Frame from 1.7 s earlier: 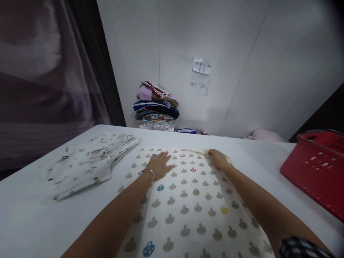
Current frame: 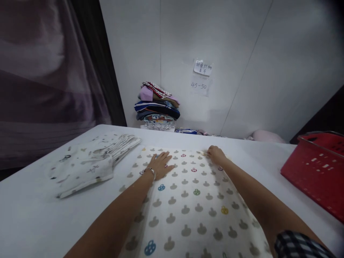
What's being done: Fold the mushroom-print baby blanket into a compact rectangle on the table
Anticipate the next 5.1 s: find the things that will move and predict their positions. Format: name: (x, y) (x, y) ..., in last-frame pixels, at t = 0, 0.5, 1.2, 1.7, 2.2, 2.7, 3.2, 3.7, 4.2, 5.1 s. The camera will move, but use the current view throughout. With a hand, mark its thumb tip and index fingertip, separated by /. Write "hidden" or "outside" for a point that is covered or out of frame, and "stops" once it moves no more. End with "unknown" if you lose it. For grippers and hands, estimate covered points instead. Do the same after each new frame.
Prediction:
right hand: (209, 154)/(208, 155) (209, 153)/(207, 155) (210, 154)/(208, 155) (209, 153)/(207, 153) (209, 153)/(207, 153) (209, 153)/(207, 153) (209, 153)/(207, 152) (210, 150)/(207, 148) (209, 149)/(207, 149) (207, 146)/(208, 147)

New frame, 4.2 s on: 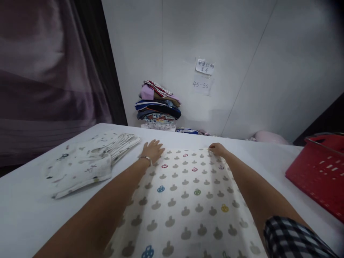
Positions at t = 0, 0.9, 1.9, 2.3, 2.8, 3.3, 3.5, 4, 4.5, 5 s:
white mushroom-print baby blanket: (181, 205) (181, 202) (184, 203) (184, 203) (189, 227) (194, 219) (192, 219) stops
left hand: (164, 149)/(163, 147) (169, 155)/(168, 147) (167, 159)/(164, 148) (150, 215)/(150, 192) outside outside outside outside (135, 257)/(132, 223) outside/(121, 244)
right hand: (211, 149)/(209, 149) (208, 147)/(209, 147) (221, 172)/(222, 161) (248, 206)/(245, 191) outside outside outside outside (222, 242)/(218, 214) outside/(238, 231)

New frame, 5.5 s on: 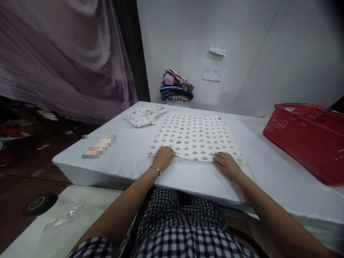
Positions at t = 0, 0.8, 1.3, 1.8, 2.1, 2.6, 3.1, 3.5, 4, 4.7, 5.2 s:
left hand: (175, 155)/(176, 154) (175, 160)/(177, 160) (174, 159)/(174, 161) (173, 157)/(172, 161) (188, 141)/(188, 137) (192, 135)/(190, 130) (187, 139)/(185, 133) (184, 138)/(182, 133) (179, 138)/(178, 133) (174, 141)/(173, 135) (174, 143)/(173, 135)
right hand: (216, 162)/(213, 159) (217, 160)/(216, 159) (219, 162)/(214, 161) (201, 160)/(197, 159) (199, 160)/(195, 159) (200, 165)/(195, 164) (192, 162)/(188, 162) (187, 161)/(184, 159) (177, 160)/(175, 159) (162, 159)/(161, 160) (155, 161)/(154, 161)

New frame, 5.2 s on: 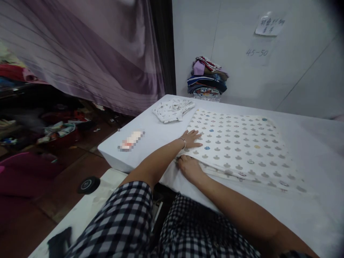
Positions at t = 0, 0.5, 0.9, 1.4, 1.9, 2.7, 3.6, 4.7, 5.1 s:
white mushroom-print baby blanket: (231, 144) (229, 142) (227, 139) (224, 137) (224, 138) (224, 140) (226, 142) stops
left hand: (203, 145)/(201, 135) (202, 144)/(200, 134) (204, 158)/(204, 147) (223, 159)/(221, 148) (268, 174)/(264, 161) (259, 182)/(258, 168) (227, 178)/(230, 175) (201, 167)/(212, 165) (190, 165)/(204, 160)
right hand: (182, 163)/(180, 163) (179, 167)/(178, 165) (212, 177)/(208, 171) (289, 194)/(279, 183) (303, 196)/(293, 191) (321, 211)/(304, 201) (290, 198)/(279, 188) (306, 202)/(287, 186) (293, 202)/(279, 183)

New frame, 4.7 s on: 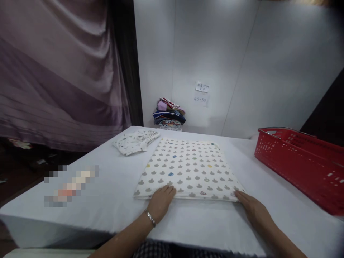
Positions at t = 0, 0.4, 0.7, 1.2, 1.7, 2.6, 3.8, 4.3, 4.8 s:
left hand: (166, 197)/(177, 193) (154, 198)/(169, 189) (139, 198)/(153, 188) (156, 186)/(156, 175) (157, 181)/(154, 171) (172, 144)/(167, 141) (163, 163)/(160, 156) (146, 178)/(145, 172) (138, 194)/(136, 189)
right hand: (245, 204)/(233, 194) (240, 208)/(228, 194) (222, 213)/(215, 196) (217, 192)/(215, 181) (225, 190)/(227, 181) (208, 146)/(211, 143) (215, 168)/(215, 162) (237, 188)/(235, 180) (247, 201)/(248, 191)

